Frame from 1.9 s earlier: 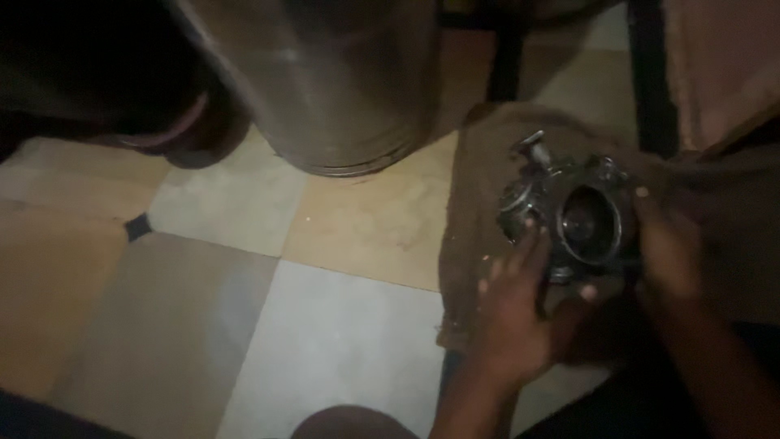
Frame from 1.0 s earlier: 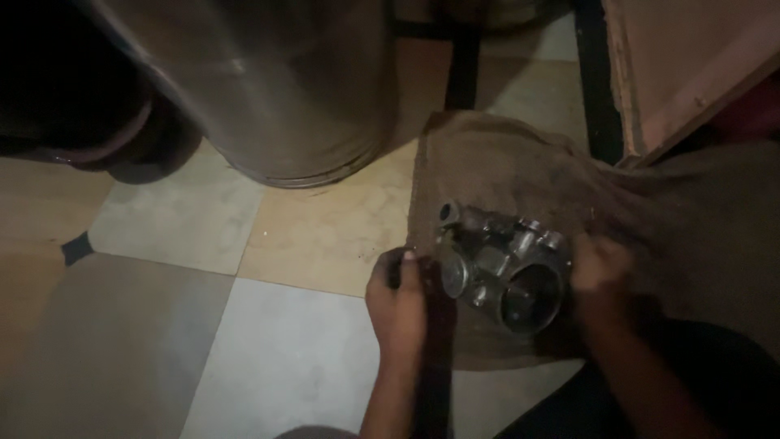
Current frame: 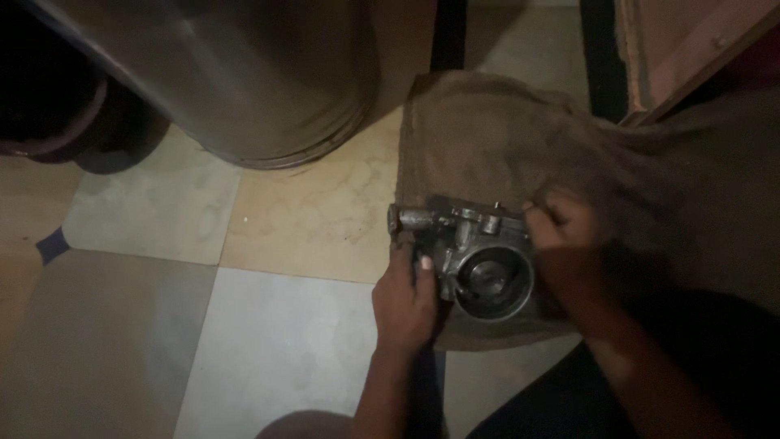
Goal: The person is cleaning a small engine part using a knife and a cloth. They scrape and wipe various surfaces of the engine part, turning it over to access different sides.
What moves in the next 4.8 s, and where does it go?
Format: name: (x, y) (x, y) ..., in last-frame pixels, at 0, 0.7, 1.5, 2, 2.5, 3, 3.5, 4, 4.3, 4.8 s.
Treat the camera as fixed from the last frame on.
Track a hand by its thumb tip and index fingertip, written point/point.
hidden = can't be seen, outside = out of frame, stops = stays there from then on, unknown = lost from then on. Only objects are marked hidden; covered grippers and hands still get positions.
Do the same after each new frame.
metal engine cylinder head: (475, 256) (466, 257) (500, 238) (493, 232) (448, 265) (428, 292) (397, 275) (398, 244) (474, 211) (508, 203)
left hand: (427, 260)/(411, 234) (414, 259)/(409, 259) (433, 230)/(413, 230) (438, 258)/(407, 266) (476, 305)/(511, 319) (470, 320)/(502, 329) (384, 324)/(396, 320) (334, 305)/(352, 297) (385, 184)/(417, 184) (453, 146)/(492, 161)
right hand: (532, 209)/(534, 223) (523, 204)/(541, 219) (507, 143)/(506, 157) (572, 168)/(564, 177) (475, 197)/(482, 183) (418, 326)/(429, 218) (424, 237)/(441, 186) (400, 244)/(411, 181) (519, 188)/(544, 162) (563, 168)/(579, 184)

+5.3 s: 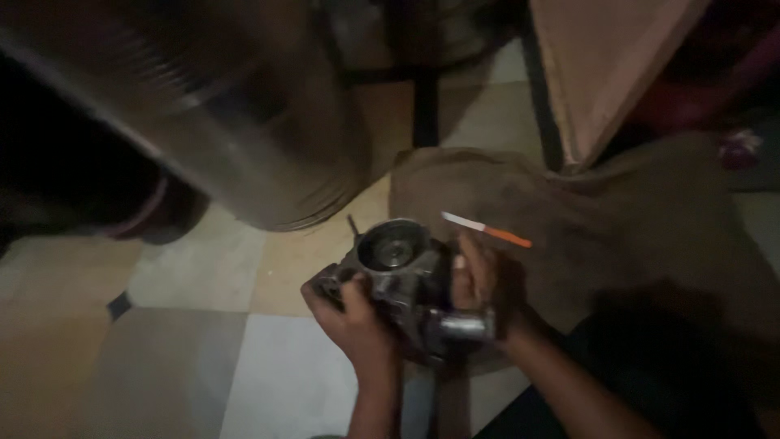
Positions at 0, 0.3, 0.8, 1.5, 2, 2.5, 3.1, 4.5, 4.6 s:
metal engine cylinder head: (408, 287) (415, 286) (413, 306) (412, 291) (425, 288) (438, 279) (455, 285) (427, 301) (426, 300)
left hand: (353, 286)/(342, 278) (365, 294)/(325, 267) (347, 294)/(350, 294) (377, 265)/(359, 270) (387, 259)/(351, 263) (408, 246)/(365, 256) (443, 268)/(389, 258) (382, 287)/(371, 281) (382, 287)/(371, 281)
right hand: (461, 259)/(461, 250) (477, 258)/(477, 248) (423, 265)/(432, 248) (413, 257)/(426, 254) (445, 265)/(442, 249) (462, 267)/(460, 251) (465, 267)/(469, 251) (440, 263)/(451, 271) (439, 264)/(453, 272)

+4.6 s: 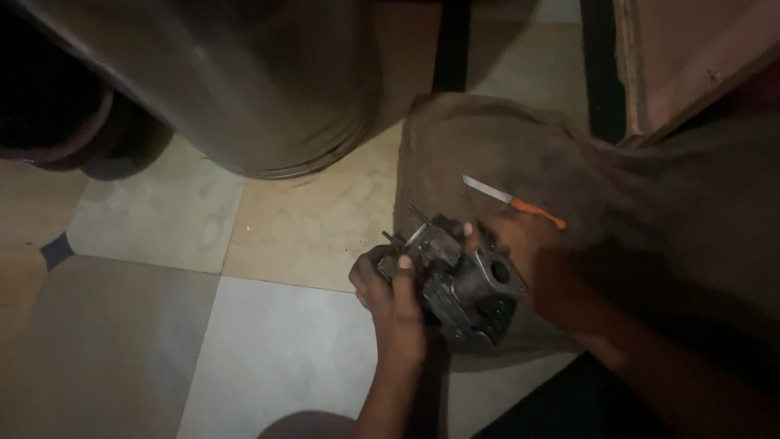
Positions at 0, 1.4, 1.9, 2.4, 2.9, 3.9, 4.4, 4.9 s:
metal engine cylinder head: (455, 280) (419, 282) (387, 308) (403, 295) (433, 299) (443, 284) (441, 280) (441, 276)
left hand: (405, 262)/(389, 251) (349, 261)/(369, 240) (336, 289)/(341, 267) (334, 263)/(366, 240) (371, 281)/(378, 252) (379, 233)/(395, 226) (372, 236)/(393, 242) (368, 237)/(395, 240)
right hand: (474, 237)/(487, 248) (458, 233)/(448, 209) (439, 285)/(407, 241) (451, 258)/(422, 227) (471, 235)/(446, 228) (463, 222)/(452, 196) (464, 276)/(466, 217) (450, 255)/(481, 192)

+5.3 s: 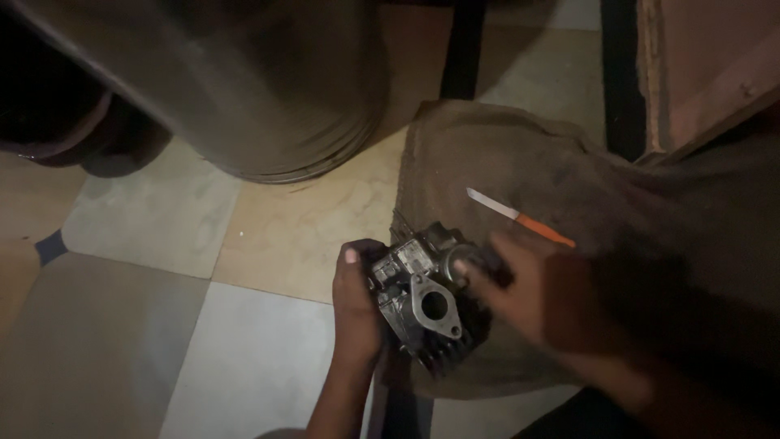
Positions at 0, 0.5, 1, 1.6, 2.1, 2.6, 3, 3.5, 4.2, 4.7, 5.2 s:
metal engine cylinder head: (427, 299) (427, 301) (429, 302) (468, 299) (471, 295) (467, 296) (472, 292) (464, 289) (452, 297) (480, 283) (468, 260)
left hand: (348, 251)/(383, 252) (348, 253)/(381, 252) (353, 256)/(380, 253) (444, 284)/(417, 252) (454, 289)/(421, 257) (456, 293)/(426, 265) (416, 274)/(410, 260) (432, 273)/(421, 265) (400, 262)/(401, 248) (387, 244)/(414, 244) (414, 283)/(403, 238)
right hand: (464, 271)/(494, 268) (471, 257)/(470, 256) (467, 257)/(495, 267) (470, 259)/(497, 276) (488, 244)/(490, 270) (497, 241)/(495, 257) (488, 243)/(482, 244) (490, 246)/(485, 258) (465, 247)/(474, 252) (505, 234)/(495, 235) (526, 216)/(510, 206)

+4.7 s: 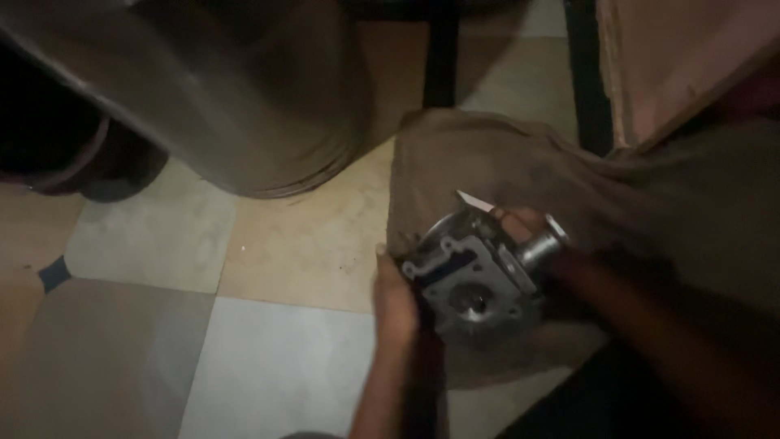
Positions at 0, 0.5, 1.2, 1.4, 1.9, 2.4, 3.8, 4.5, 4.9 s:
metal engine cylinder head: (470, 278) (457, 256) (473, 253) (467, 256) (478, 255) (459, 255) (442, 273) (434, 271) (432, 275)
left hand: (381, 246)/(406, 245) (408, 277)/(395, 238) (394, 264)/(422, 254) (393, 271)/(395, 250) (400, 259)/(391, 239) (383, 261)/(384, 246) (281, 240)/(291, 231) (395, 246)/(378, 242) (392, 240)/(386, 248)
right hand: (490, 231)/(481, 233) (509, 214)/(494, 206) (501, 216)/(498, 186) (501, 216)/(499, 187) (495, 220)/(494, 196) (511, 214)/(510, 192) (498, 188)/(483, 188) (445, 241)/(442, 223) (438, 244)/(432, 234)

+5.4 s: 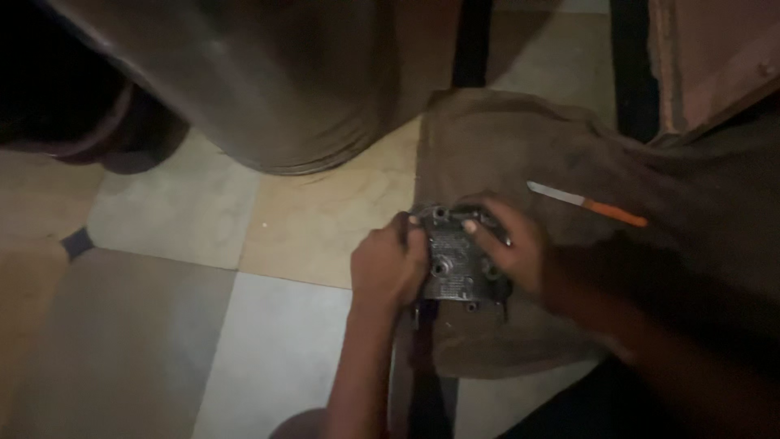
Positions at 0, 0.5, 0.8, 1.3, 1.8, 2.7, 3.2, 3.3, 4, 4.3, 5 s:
metal engine cylinder head: (461, 259) (465, 255) (462, 254) (462, 256) (460, 257) (459, 252) (448, 264) (447, 246) (454, 251) (455, 252) (455, 259)
orange-handled knife: (586, 204) (586, 204) (586, 204) (586, 204) (586, 204) (586, 204) (586, 204) (586, 204) (594, 222) (596, 206) hidden
left hand: (416, 222)/(414, 226) (418, 215)/(411, 239) (411, 207)/(409, 236) (406, 203)/(405, 230) (436, 232)/(414, 225) (423, 221)/(417, 212) (400, 235)/(386, 244) (387, 261)/(382, 249) (414, 310)/(410, 309) (417, 306)/(413, 306) (416, 319)/(410, 320)
right hand: (467, 228)/(461, 210) (477, 224)/(465, 209) (473, 221)/(463, 207) (470, 221)/(466, 205) (471, 226)/(462, 215) (472, 219)/(463, 207) (479, 222)/(484, 195) (512, 215)/(523, 196) (592, 201)/(607, 189) (587, 206)/(594, 201) (524, 255)/(543, 253)

